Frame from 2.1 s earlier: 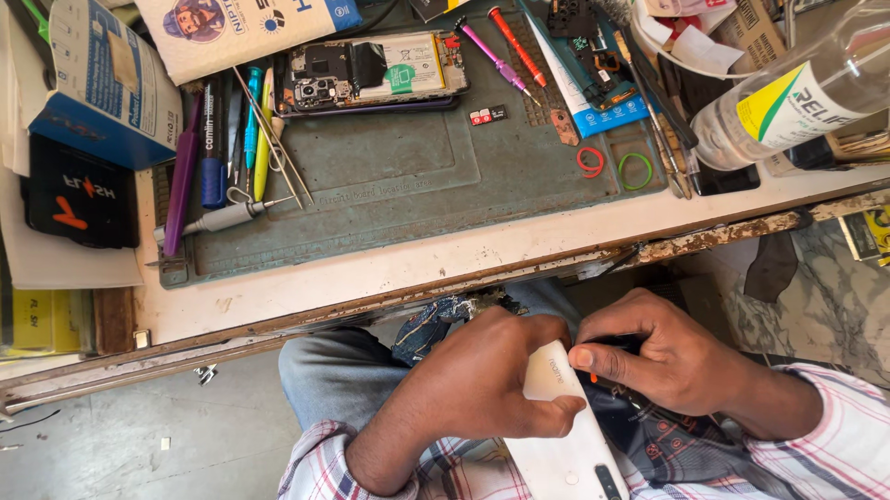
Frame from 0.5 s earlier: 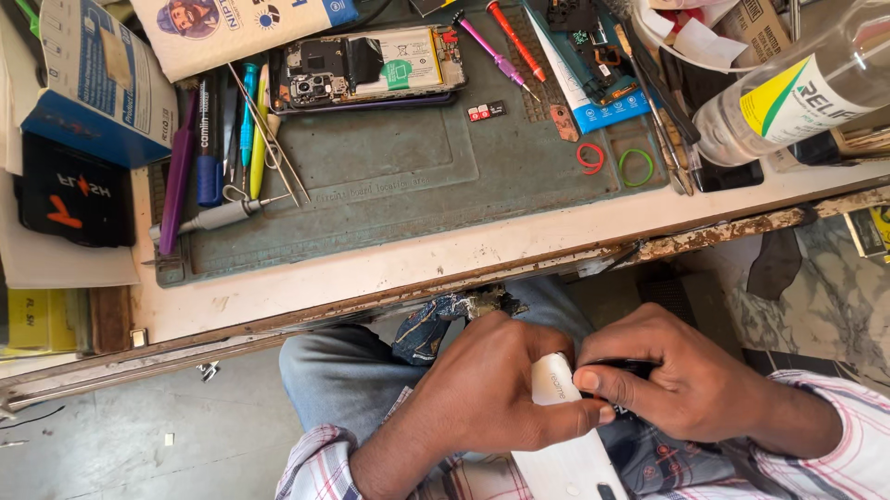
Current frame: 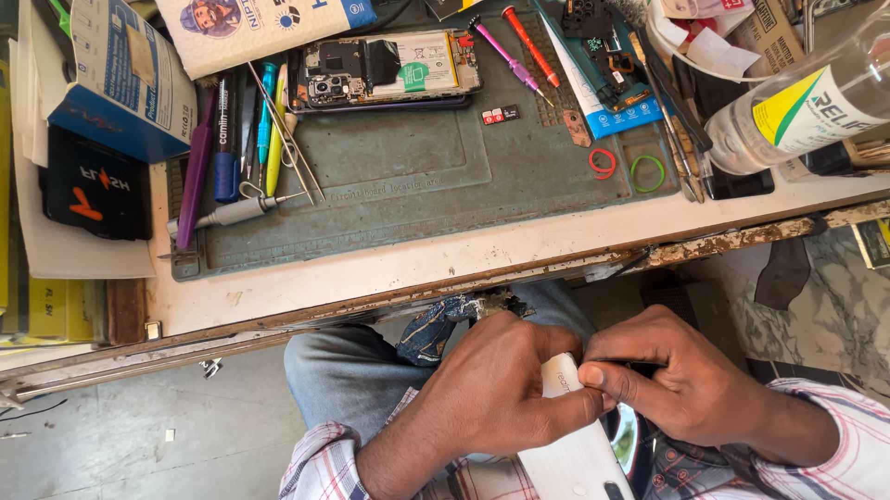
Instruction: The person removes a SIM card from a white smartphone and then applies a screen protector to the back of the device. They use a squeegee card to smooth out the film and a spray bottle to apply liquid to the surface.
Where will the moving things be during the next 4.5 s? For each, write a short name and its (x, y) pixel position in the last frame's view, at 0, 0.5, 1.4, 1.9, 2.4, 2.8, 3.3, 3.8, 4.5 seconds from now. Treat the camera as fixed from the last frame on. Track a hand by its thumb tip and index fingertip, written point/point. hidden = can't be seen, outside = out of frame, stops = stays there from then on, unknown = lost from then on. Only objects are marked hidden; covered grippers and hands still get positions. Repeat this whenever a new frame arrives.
white smartphone: (570, 444) (572, 440) (573, 442) (570, 439) (553, 433) (552, 439) (549, 441) stops
black cleaning cloth with orange print: (659, 437) (653, 434) (662, 410) (667, 419) (669, 439) (656, 438) (649, 437) stops
left hand: (603, 403)/(567, 385) (597, 393)/(565, 381) (617, 423)/(587, 376) (606, 442)/(578, 380) (572, 422)/(549, 374) (567, 431)/(546, 377) (567, 436)/(542, 380) (563, 438)/(532, 387) (558, 444)/(520, 388)
right hand: (588, 378)/(602, 385) (589, 364)/(608, 391) (617, 396)/(608, 379) (615, 420)/(601, 397) (612, 438)/(605, 419) (596, 441)/(593, 429) (596, 453)/(596, 441) (604, 472)/(609, 460) (612, 478)/(621, 462)

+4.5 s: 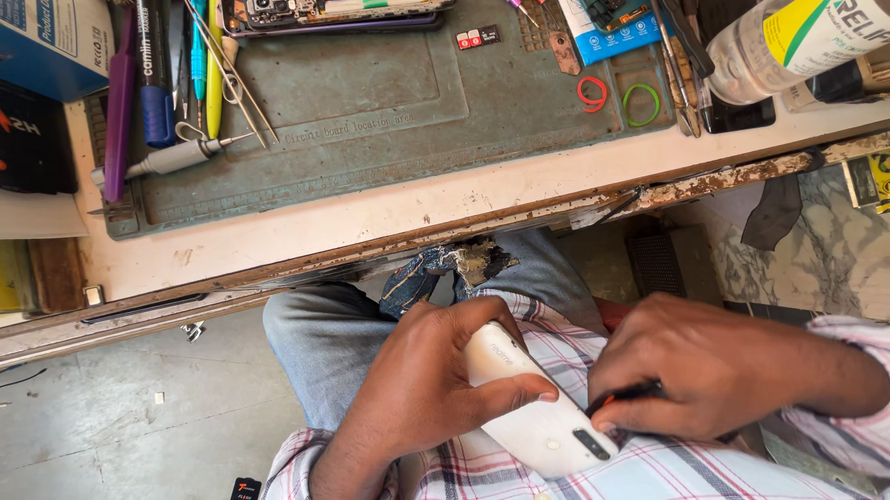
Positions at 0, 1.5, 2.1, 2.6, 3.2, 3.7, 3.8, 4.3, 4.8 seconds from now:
white smartphone: (534, 403) (521, 396) (525, 397) (524, 399) (525, 410) (522, 414) (518, 414) (514, 413) (488, 363)
black cleaning cloth with orange print: (640, 396) (656, 397) (649, 395) (645, 394) (644, 410) (644, 420) (645, 421) (648, 433) (692, 391)
left hand: (548, 405)/(507, 348) (518, 400)/(483, 368) (528, 399)/(489, 365) (539, 397)/(495, 364) (543, 409)/(498, 373) (537, 413)/(496, 382) (536, 413)/(497, 382) (512, 404)/(477, 386) (475, 343)/(443, 332)
right hand: (604, 435)/(613, 418) (621, 431)/(626, 421) (609, 426)/(624, 421) (605, 422)/(608, 412) (619, 444)/(633, 430) (618, 454)/(639, 438) (618, 456)/(639, 440) (622, 463)/(627, 451) (630, 398)/(619, 387)

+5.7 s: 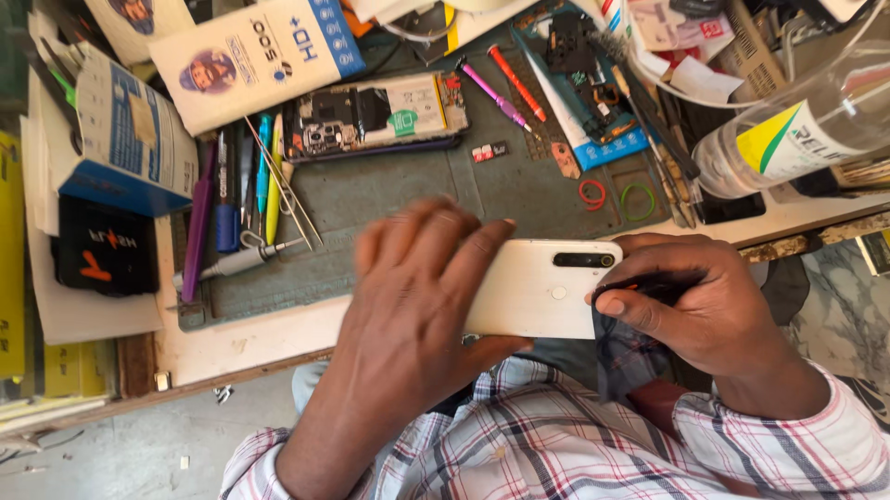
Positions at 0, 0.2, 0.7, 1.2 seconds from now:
white smartphone: (512, 287) (507, 254) (493, 213) (495, 203)
black cleaning cloth with orange print: (630, 333) (630, 308) (615, 293) (604, 292)
left hand: (516, 350)/(504, 220) (518, 314)/(504, 196) (509, 270)/(466, 179) (512, 256)/(455, 183)
right hand: (610, 305)/(603, 292) (622, 264)/(607, 246) (610, 228)/(598, 220) (594, 238)/(584, 231)

